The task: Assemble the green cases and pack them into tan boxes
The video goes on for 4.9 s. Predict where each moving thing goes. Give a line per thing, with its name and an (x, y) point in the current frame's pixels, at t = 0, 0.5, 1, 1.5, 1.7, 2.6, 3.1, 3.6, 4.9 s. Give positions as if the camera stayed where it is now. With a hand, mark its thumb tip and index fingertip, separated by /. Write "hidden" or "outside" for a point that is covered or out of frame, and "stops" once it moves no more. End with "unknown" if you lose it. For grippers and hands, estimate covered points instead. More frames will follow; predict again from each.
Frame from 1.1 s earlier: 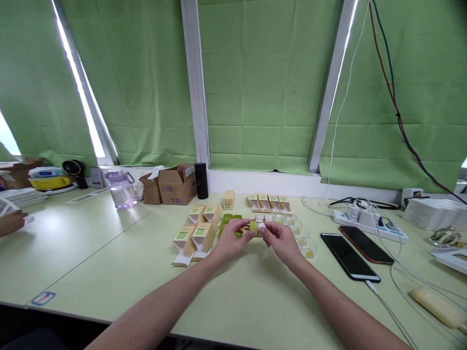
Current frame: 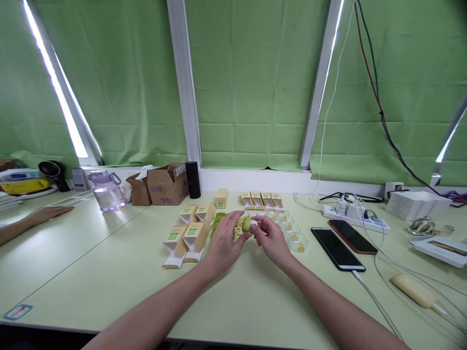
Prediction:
white plastic insert: (253, 226) (252, 227) (248, 224) (247, 231) (246, 231) (245, 231) (244, 230) (245, 229) (249, 230)
left hand: (248, 231)/(245, 213) (248, 235)/(251, 216) (247, 230)/(246, 213) (250, 230)/(254, 220) (251, 228)/(253, 219) (253, 234)/(248, 216) (253, 231)/(252, 221) stops
right hand: (251, 224)/(250, 221) (251, 225)/(254, 225) (251, 231)/(252, 220) (252, 235)/(243, 224) (251, 235)/(243, 223) (253, 235)/(245, 222) (252, 235)/(242, 223) stops

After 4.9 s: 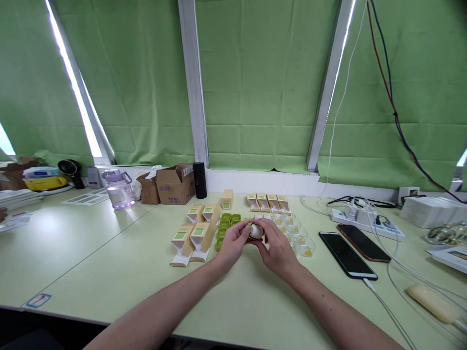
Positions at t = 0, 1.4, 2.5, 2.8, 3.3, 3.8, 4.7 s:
green plastic case: (252, 229) (243, 219) (238, 216) (239, 217) (236, 216) (236, 217) (242, 221)
clear plastic cover with yellow sticker: hidden hidden (254, 249) (253, 249) (261, 226) stops
left hand: (254, 226)/(259, 222) (246, 220)/(246, 213) (241, 217)/(241, 212) (240, 216)/(241, 213) (237, 214)/(240, 215) (238, 215)/(239, 212) (243, 221)/(241, 210)
right hand: (256, 238)/(252, 223) (279, 223)/(277, 228) (260, 256)/(252, 238) (259, 256)/(250, 239) (269, 222)/(255, 219) (257, 239)/(262, 217) (262, 224)/(263, 219)

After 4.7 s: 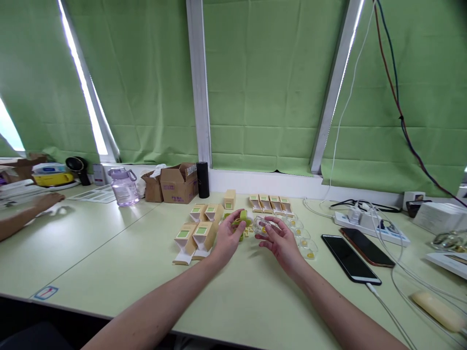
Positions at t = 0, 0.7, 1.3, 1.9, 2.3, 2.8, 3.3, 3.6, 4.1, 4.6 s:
green plastic case: (245, 221) (250, 221) (253, 225) (254, 226) (255, 227) (258, 227) (261, 225) (259, 225) (259, 225) (266, 222)
left hand: (247, 221)/(244, 210) (247, 229)/(250, 212) (250, 231)/(254, 216) (251, 233)/(256, 217) (253, 234)/(258, 218) (254, 233)/(252, 214) (259, 238)/(256, 219) (259, 236)/(256, 220) (258, 234)/(255, 220) (253, 230)/(251, 218)

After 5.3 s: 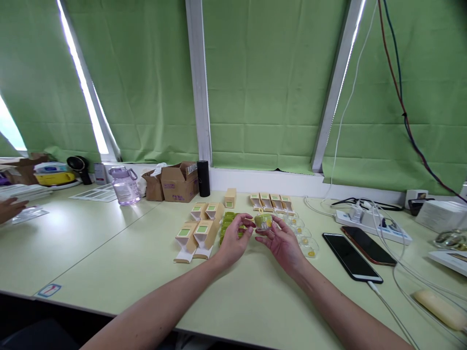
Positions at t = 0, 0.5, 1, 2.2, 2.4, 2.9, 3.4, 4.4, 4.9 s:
green plastic case: (263, 221) (258, 225) (256, 224) (257, 245) stops
clear plastic cover with yellow sticker: (263, 226) (263, 227) (262, 227) (257, 253) stops
tan box with green label: (256, 200) (256, 200) (256, 200) (256, 200) (256, 200) (256, 200) (255, 200) (254, 194) (273, 206)
left hand: (254, 227)/(252, 220) (259, 235)/(255, 213) (256, 235)/(255, 218) (248, 222)/(253, 216) (244, 213)/(252, 210) (253, 217)/(258, 216) (258, 218)/(257, 212) (234, 231)/(253, 217) (243, 250)/(260, 242)
right hand: (271, 222)/(271, 217) (261, 234)/(270, 217) (267, 230)/(272, 216) (277, 222)/(281, 214) (277, 222)/(279, 214) (273, 222)/(275, 219) (273, 223)/(273, 219) (273, 213)/(274, 211) (273, 215)/(269, 210)

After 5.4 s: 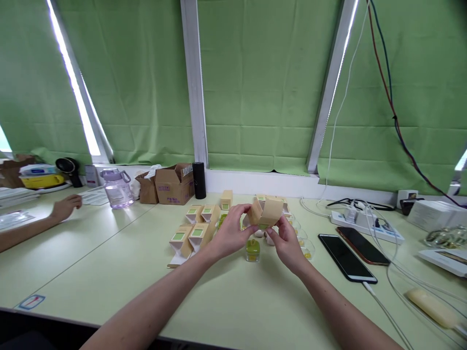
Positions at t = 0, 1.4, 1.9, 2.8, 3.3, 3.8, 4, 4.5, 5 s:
tan box with green label: (266, 211) (242, 209) (249, 217) (251, 222) (254, 219) (253, 222) stops
left hand: (256, 226)/(254, 210) (244, 226)/(241, 210) (243, 223)/(241, 207) (247, 222)/(244, 213) (248, 229)/(243, 210) (251, 234)/(251, 219) stops

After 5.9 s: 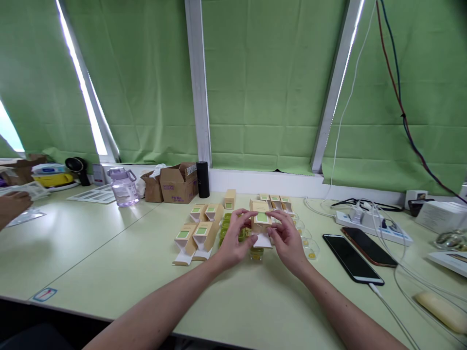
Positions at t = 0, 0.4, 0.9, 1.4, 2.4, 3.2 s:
left hand: (258, 237)/(258, 216) (263, 246)/(257, 212) (258, 236)/(254, 214) (256, 233)/(252, 214) stops
right hand: (270, 227)/(267, 216) (270, 227)/(267, 215) (269, 229)/(265, 216) (267, 231)/(263, 218) stops

